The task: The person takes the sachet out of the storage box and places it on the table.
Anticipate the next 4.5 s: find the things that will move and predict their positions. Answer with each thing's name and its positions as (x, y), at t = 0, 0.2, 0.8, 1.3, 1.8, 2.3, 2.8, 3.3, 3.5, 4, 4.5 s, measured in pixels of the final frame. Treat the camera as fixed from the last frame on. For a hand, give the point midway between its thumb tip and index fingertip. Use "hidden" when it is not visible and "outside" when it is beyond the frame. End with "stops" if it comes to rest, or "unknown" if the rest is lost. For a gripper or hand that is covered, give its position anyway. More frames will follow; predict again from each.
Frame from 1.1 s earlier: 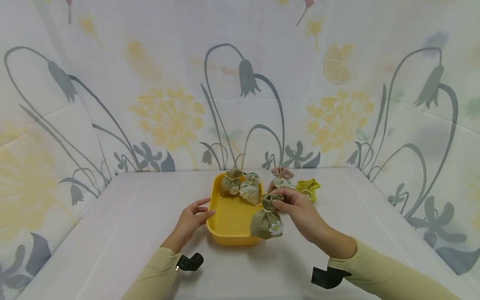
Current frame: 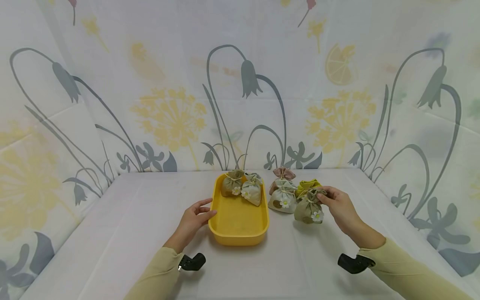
right hand: (317, 191) (316, 188) (320, 192) (320, 198) (306, 201) (289, 198) (277, 191) (266, 179) (264, 175) (257, 177) (256, 178)

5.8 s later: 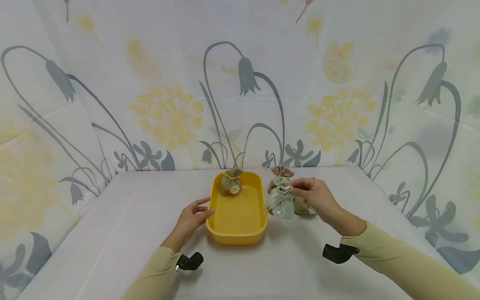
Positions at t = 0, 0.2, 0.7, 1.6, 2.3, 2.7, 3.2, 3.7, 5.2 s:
pale blue-grey sachet with white flower: (281, 203) (282, 203) (285, 215) (283, 223) stops
right hand: (291, 187) (297, 189) (294, 200) (303, 203) (283, 201) (273, 198) (262, 190) (253, 183) (239, 173)

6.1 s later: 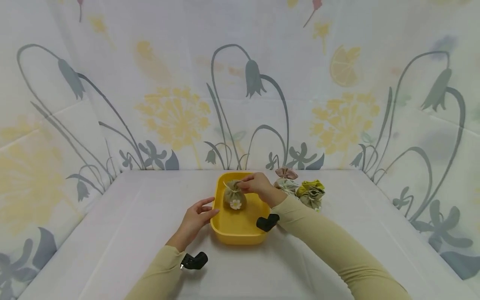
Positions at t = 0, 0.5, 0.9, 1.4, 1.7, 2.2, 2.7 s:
olive-green sachet with white flower: (235, 196) (240, 209) (243, 219) (253, 219) (273, 224) (299, 227) (314, 219)
right hand: (241, 184) (246, 193) (252, 201) (269, 205) (283, 206) (309, 212) (324, 203)

